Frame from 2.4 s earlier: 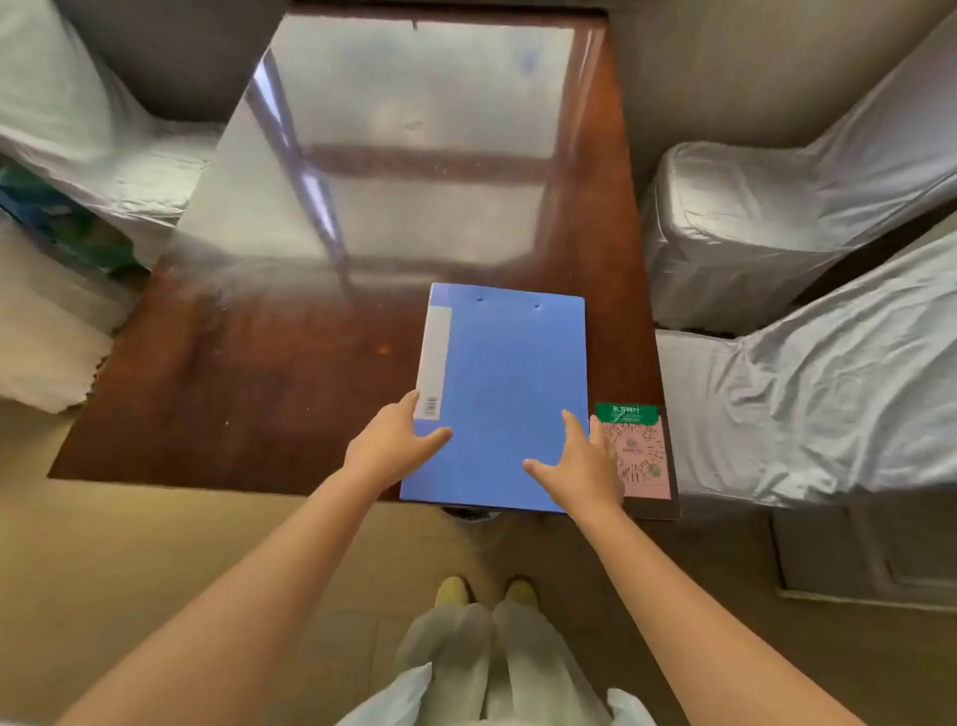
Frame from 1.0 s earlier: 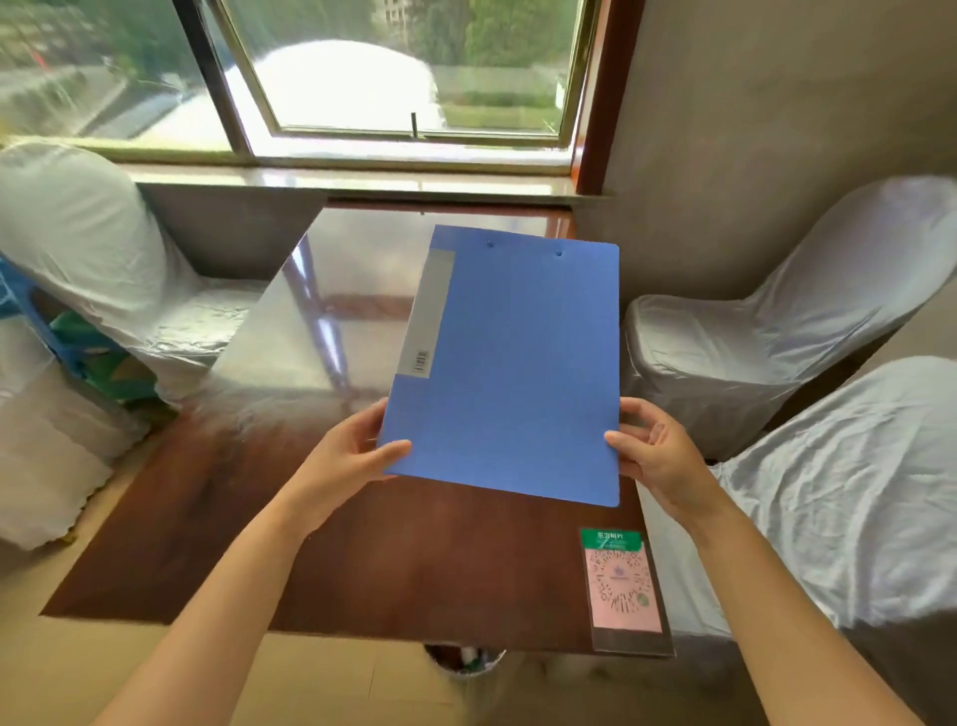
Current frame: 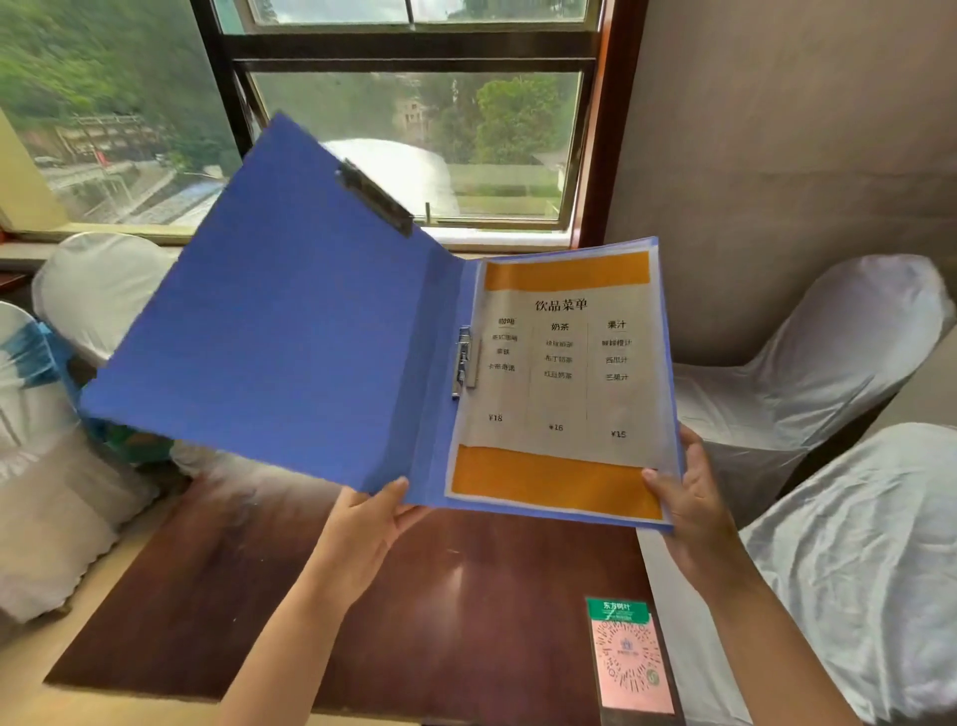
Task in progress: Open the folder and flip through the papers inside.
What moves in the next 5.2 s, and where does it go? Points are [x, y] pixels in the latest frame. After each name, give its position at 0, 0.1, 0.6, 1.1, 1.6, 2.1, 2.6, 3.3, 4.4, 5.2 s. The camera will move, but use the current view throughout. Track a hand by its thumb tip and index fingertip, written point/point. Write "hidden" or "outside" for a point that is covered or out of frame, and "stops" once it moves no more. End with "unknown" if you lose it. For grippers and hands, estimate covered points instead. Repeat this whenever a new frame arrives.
blue folder: [441, 374] [436, 371] [439, 387] [418, 384] [441, 392] [422, 379] [415, 380] [425, 391] [416, 386] [405, 388]
orange-bordered menu sheet: [559, 382] [560, 378] [573, 386] [534, 360] [386, 370] [347, 367] [339, 372] hidden hidden hidden
orange-bordered menu sheet: hidden hidden hidden [615, 367] [587, 394] [552, 373] [539, 374] [433, 325] [337, 380] [328, 377]
white sheet with drink pictures on one side: hidden hidden hidden hidden hidden hidden hidden [574, 385] [553, 376] [535, 373]
left hand: [404, 472]/[410, 441] [405, 486]/[406, 454] [426, 513]/[433, 475] [421, 517]/[413, 474] [435, 510]/[442, 481] [401, 518]/[394, 466] [392, 515]/[388, 467] [420, 519]/[412, 463] [389, 527]/[386, 484] [385, 523]/[380, 475]
right hand: [637, 464]/[651, 421] [643, 468]/[654, 419] [654, 472]/[681, 400] [540, 417]/[532, 392] [384, 516]/[379, 448] [654, 481]/[645, 404] [637, 440]/[639, 430] [432, 469]/[412, 427] [665, 498]/[637, 433] [666, 413]/[649, 366]

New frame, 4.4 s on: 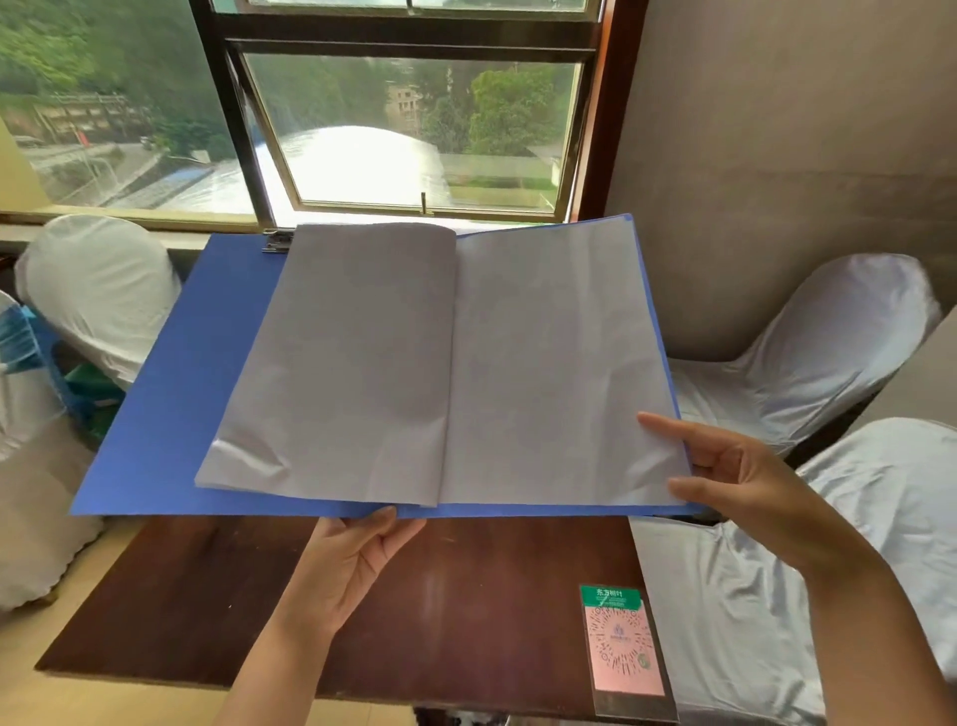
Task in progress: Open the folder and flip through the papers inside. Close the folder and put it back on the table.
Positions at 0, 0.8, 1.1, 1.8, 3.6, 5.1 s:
blue folder: [419, 374] [408, 377] [416, 377] [425, 385] [488, 379] [492, 558]
white sheet with drink pictures on one side: [556, 367] [540, 363] [500, 342] [358, 354] hidden hidden
left hand: [392, 514]/[389, 471] [388, 510]/[382, 463] [408, 510]/[396, 453] [386, 503]/[382, 462] [371, 449]/[401, 444] [409, 601]/[410, 586]
right hand: [665, 487]/[638, 423] [669, 403]/[653, 357] [499, 430]/[485, 377] [347, 525]/[336, 462] [616, 433]/[627, 366] [564, 592]/[559, 576]

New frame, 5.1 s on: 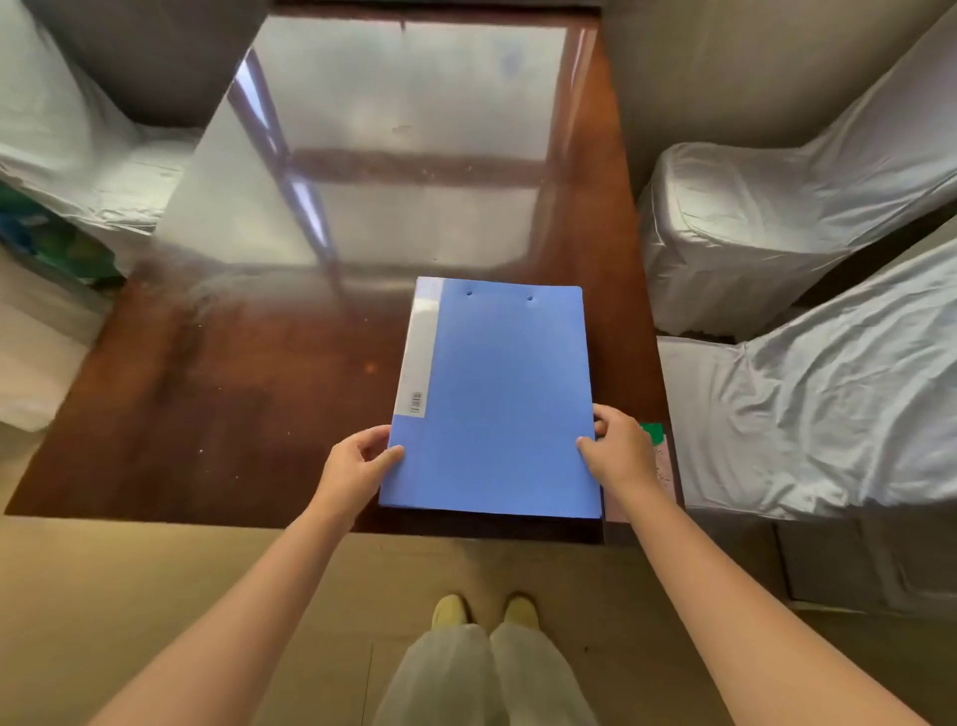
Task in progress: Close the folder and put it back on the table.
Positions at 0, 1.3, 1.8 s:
blue folder: [495, 397] [500, 413] [499, 416]
left hand: [400, 446]/[401, 429] [440, 555]/[457, 495] [441, 556]/[456, 501]
right hand: [579, 433]/[574, 415] [552, 576]/[542, 506] [550, 558]/[541, 500]

